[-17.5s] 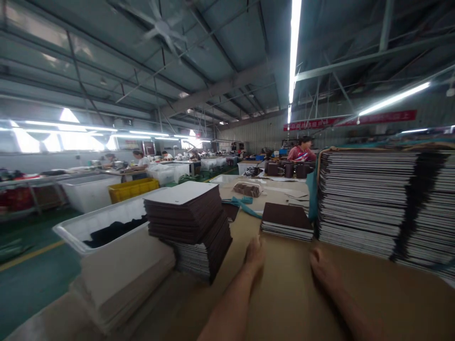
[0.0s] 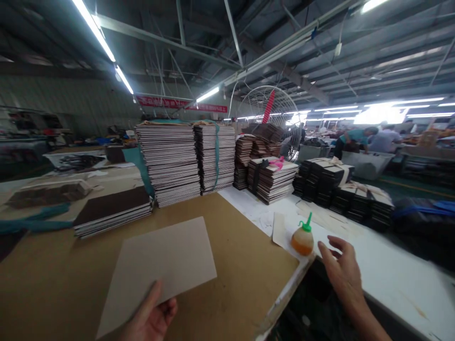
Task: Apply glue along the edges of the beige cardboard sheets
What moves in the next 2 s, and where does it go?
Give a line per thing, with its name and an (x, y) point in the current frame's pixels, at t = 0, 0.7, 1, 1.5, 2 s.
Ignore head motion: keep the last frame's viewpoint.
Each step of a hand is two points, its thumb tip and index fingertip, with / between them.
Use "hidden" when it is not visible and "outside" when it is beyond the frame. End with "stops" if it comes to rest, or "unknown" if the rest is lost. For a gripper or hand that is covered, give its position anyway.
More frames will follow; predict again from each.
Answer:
beige cardboard sheet: (162, 265) (176, 266) (178, 270) stops
small white paper sheet: (284, 230) (275, 228) (273, 225) (271, 223) (275, 230)
left hand: (165, 287)/(158, 281) (172, 287)/(172, 284) (173, 289)/(178, 289) (176, 290)/(183, 293) (177, 291)/(177, 286)
right hand: (317, 241)/(325, 238) (271, 235)/(277, 232) (274, 238)/(277, 233) (270, 231)/(273, 225) (292, 239)/(289, 238)

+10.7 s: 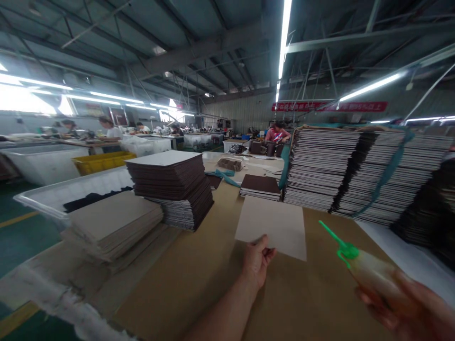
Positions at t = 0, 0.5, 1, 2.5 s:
beige cardboard sheet: (272, 225) (277, 224) (282, 227) (280, 227)
glue bottle with green nozzle: (377, 279) (305, 248) (313, 251) hidden
left hand: (269, 237)/(265, 239) (273, 238)/(274, 238) stops
right hand: (392, 274)/(370, 267) (305, 244)/(307, 238) (324, 244)/(309, 242) unknown

